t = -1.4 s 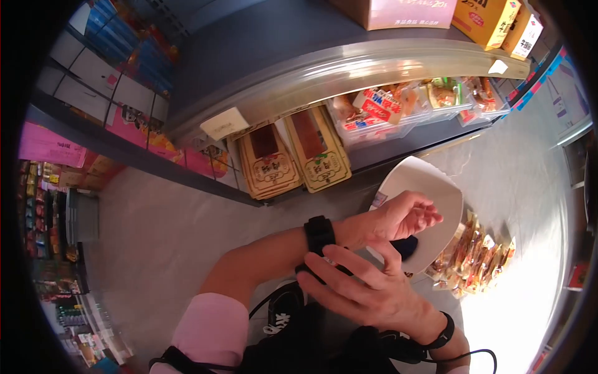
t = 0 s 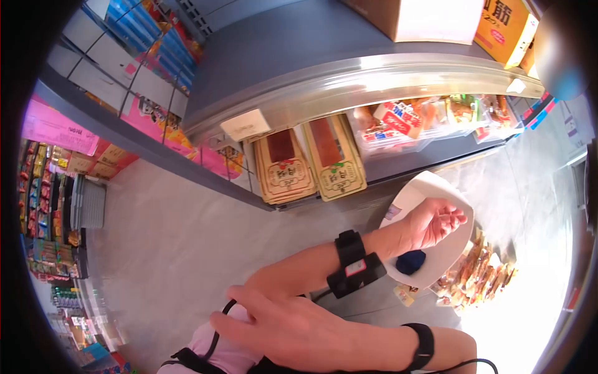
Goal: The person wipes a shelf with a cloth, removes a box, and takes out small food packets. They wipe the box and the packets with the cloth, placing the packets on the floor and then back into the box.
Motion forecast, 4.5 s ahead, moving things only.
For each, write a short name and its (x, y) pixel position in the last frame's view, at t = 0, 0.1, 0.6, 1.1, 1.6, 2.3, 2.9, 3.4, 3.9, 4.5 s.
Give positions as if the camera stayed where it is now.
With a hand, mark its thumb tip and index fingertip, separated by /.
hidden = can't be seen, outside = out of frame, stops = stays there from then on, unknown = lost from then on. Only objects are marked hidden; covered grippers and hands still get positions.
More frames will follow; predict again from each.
brown cardboard box with white interior: (425, 229) (425, 229) (425, 229) (442, 251) (429, 251) (452, 255) (441, 282) (447, 238) (434, 246) (446, 234)
dark blue cloth: (410, 262) (410, 262) (416, 244) (408, 257) (400, 253) (411, 264) (418, 296) (423, 331) (397, 317) (369, 301)
left hand: (456, 207)/(459, 215) (462, 216)/(467, 222) (403, 225)/(397, 195) (400, 248)/(424, 214) (400, 234)/(408, 210) (410, 257)/(439, 227) (415, 258)/(441, 242) (415, 224)/(448, 207) (430, 283)/(452, 269) (411, 216)/(436, 191)
right hand: (244, 336)/(228, 320) (257, 339)/(239, 327) (425, 269)/(425, 260) (407, 272)/(408, 244) (399, 274)/(401, 253) (423, 238)/(429, 224) (379, 265)/(379, 253) (421, 342)/(411, 334) (417, 267)/(426, 255) (403, 316)/(406, 295)

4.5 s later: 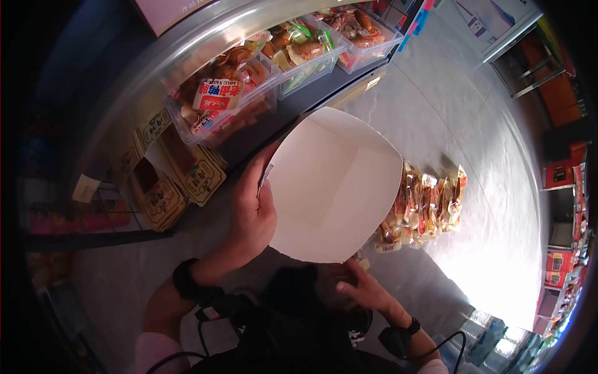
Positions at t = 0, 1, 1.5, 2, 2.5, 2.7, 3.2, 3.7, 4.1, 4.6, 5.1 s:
brown cardboard box with white interior: (330, 185) (282, 216) (292, 206) (293, 214) stops
dark blue cloth: (292, 288) (292, 288) (292, 288) (292, 288) (292, 288) (292, 288) (292, 288) (292, 288) (292, 288) (292, 288) (400, 286)
vacuum-sealed meat snack packet: (340, 145) (340, 145) (360, 131) (369, 266) (342, 276) (341, 274) (362, 272) (366, 279) (365, 271) (377, 284) (381, 264)
vacuum-sealed meat snack packet: (350, 259) (350, 259) (350, 259) (350, 259) (350, 259) (363, 246) (384, 261) (386, 272) (362, 272) (368, 271) (374, 264)
left hand: (267, 188)/(280, 149) (271, 267)/(272, 255) (283, 258)/(286, 236) (362, 281)/(364, 277) (335, 287)/(340, 290) (330, 288)/(337, 285) (347, 285)/(361, 271) (354, 266)/(371, 282) (355, 259)/(374, 270) (363, 295)/(376, 285) (368, 294)/(381, 267)
right hand: (334, 286)/(331, 261) (374, 208)/(373, 196) (360, 154)/(362, 142) (378, 284)/(367, 285) (368, 262)/(372, 261) (378, 264)/(376, 266) (391, 287)/(382, 286) (387, 290)/(386, 284) (359, 300)/(361, 292) (333, 318)/(324, 307) (390, 299)/(395, 289)

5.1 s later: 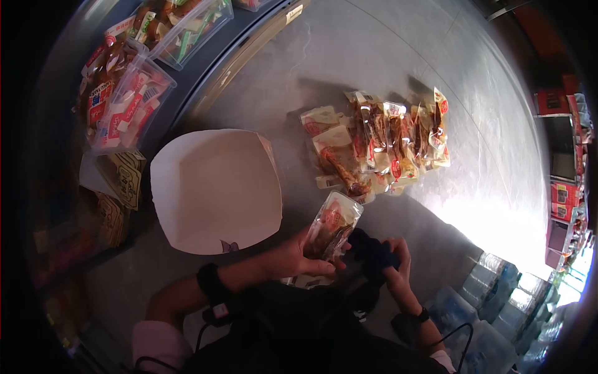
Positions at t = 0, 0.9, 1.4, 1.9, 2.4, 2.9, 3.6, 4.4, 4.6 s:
dark blue cloth: (372, 255) (454, 223) (424, 250) (359, 194) (365, 220) (408, 218) (427, 224) (382, 252) (373, 255)
vacuum-sealed meat snack packet: (327, 237) (392, 206) (324, 217) (339, 234) (344, 230) (349, 226) (328, 221) (328, 236) (322, 230)
vacuum-sealed meat snack packet: (332, 231) (505, 207) (353, 216) (370, 250) (405, 265) (428, 275) (431, 319) (397, 326) (371, 319)
left hand: (331, 271)/(345, 232) (378, 225)/(357, 196) (330, 197)/(334, 174) (346, 258)/(352, 226) (357, 252)/(357, 209) (353, 267)/(360, 228) (352, 266)/(366, 222) (357, 262)/(355, 223) (348, 254)/(342, 220)
right hand: (370, 265)/(376, 251) (420, 213)/(438, 202) (429, 264)/(413, 225) (377, 167)/(361, 167) (343, 238)/(361, 195) (444, 195)/(415, 183) (419, 220)/(410, 195) (356, 255)/(350, 220) (351, 255)/(344, 226)

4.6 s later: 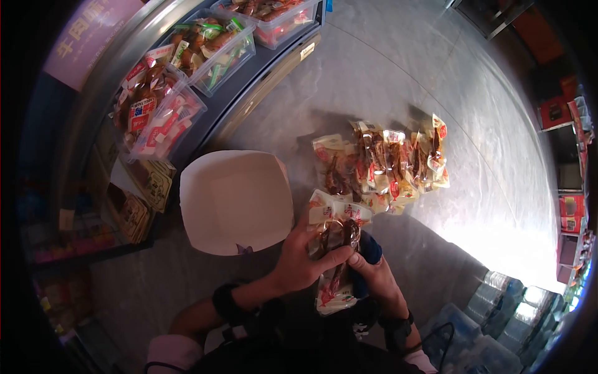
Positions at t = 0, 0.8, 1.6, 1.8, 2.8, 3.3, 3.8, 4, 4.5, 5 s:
dark blue cloth: (367, 256) (368, 259) (375, 269) (372, 249) (371, 260) (387, 258) (355, 272) (348, 269) (370, 257) (358, 260)
vacuum-sealed meat snack packet: (324, 234) (327, 237) (319, 212) (317, 212) (317, 221) (320, 212) (335, 198) (340, 203) (284, 171) (314, 185)
vacuum-sealed meat snack packet: (340, 256) (336, 250) (350, 243) (347, 241) (361, 232) (383, 241) (336, 262) (331, 262) (327, 230) (342, 220)
left hand: (346, 254)/(341, 226) (347, 260)/(354, 232) (345, 251)/(340, 221) (343, 248)/(337, 219) (354, 250)/(345, 223) (350, 239)/(336, 219) (359, 239)/(352, 220) (357, 238)/(354, 216) (327, 204)/(317, 187) (354, 246)/(341, 207)
right hand: (347, 254)/(344, 233) (409, 206)/(409, 190) (345, 272)/(340, 263) (379, 236)/(379, 227) (367, 260)/(354, 241) (373, 255)/(371, 238) (336, 300)/(329, 278) (325, 294)/(322, 277) (359, 273)/(370, 253) (353, 260)/(356, 254)

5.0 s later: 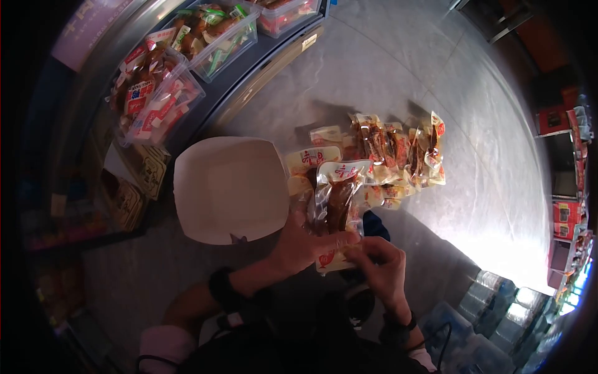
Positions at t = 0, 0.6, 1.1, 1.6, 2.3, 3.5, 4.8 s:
vacuum-sealed meat snack packet: (310, 176) (343, 172) (247, 189) (235, 165) stops
vacuum-sealed meat snack packet: (337, 213) (367, 201) (260, 190) (249, 189) stops
vacuum-sealed meat snack packet: hidden hidden hidden (313, 164) (324, 209) (321, 220) (334, 227)
vacuum-sealed meat snack packet: (367, 145) (367, 145) (367, 145) (367, 145) (367, 145) (370, 147) (344, 218)
left hand: (352, 238)/(339, 197) (334, 247)/(325, 201) (288, 296)/(300, 266) (288, 272)/(303, 259) (318, 278)/(329, 266) (330, 231)/(338, 213) (335, 245)/(331, 209)
right hand: (349, 252)/(353, 246) (347, 232)/(351, 203) (235, 196)/(220, 158) (339, 182)/(336, 164) (340, 224)/(342, 214) (372, 190)/(373, 164) (373, 240)/(380, 215)

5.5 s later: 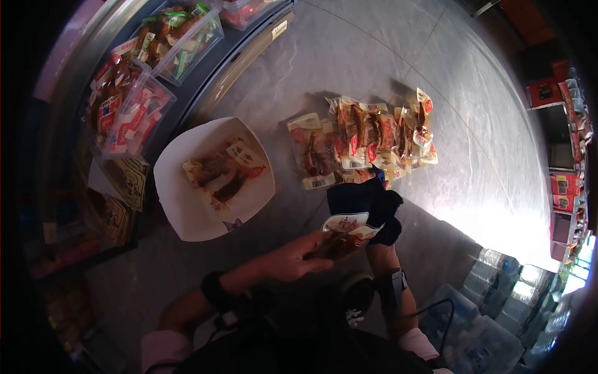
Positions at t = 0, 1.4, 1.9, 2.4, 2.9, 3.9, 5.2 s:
dark blue cloth: (367, 206) (365, 223) (347, 214) (365, 224) stops
vacuum-sealed meat snack packet: (344, 237) (291, 220) (304, 238) (301, 217) (263, 162) (231, 196) (231, 196)
vacuum-sealed meat snack packet: (353, 234) (307, 197) (326, 221) (311, 212) (270, 148) (229, 189) (229, 189)
bunch of meat snack packets: (363, 133) (363, 133) (363, 133) (363, 133) (368, 136) (375, 140) (312, 199)
left hand: (327, 265)/(340, 231) (305, 206)/(310, 200) (312, 226)/(320, 214) (311, 224)/(322, 217) (313, 283)/(317, 249) unknown
right hand: (368, 208)/(358, 194) (365, 241)/(348, 223) (349, 195)/(340, 192) (310, 252)/(328, 198) (264, 202)/(247, 138) (381, 166)/(396, 144) (345, 251)/(340, 227)

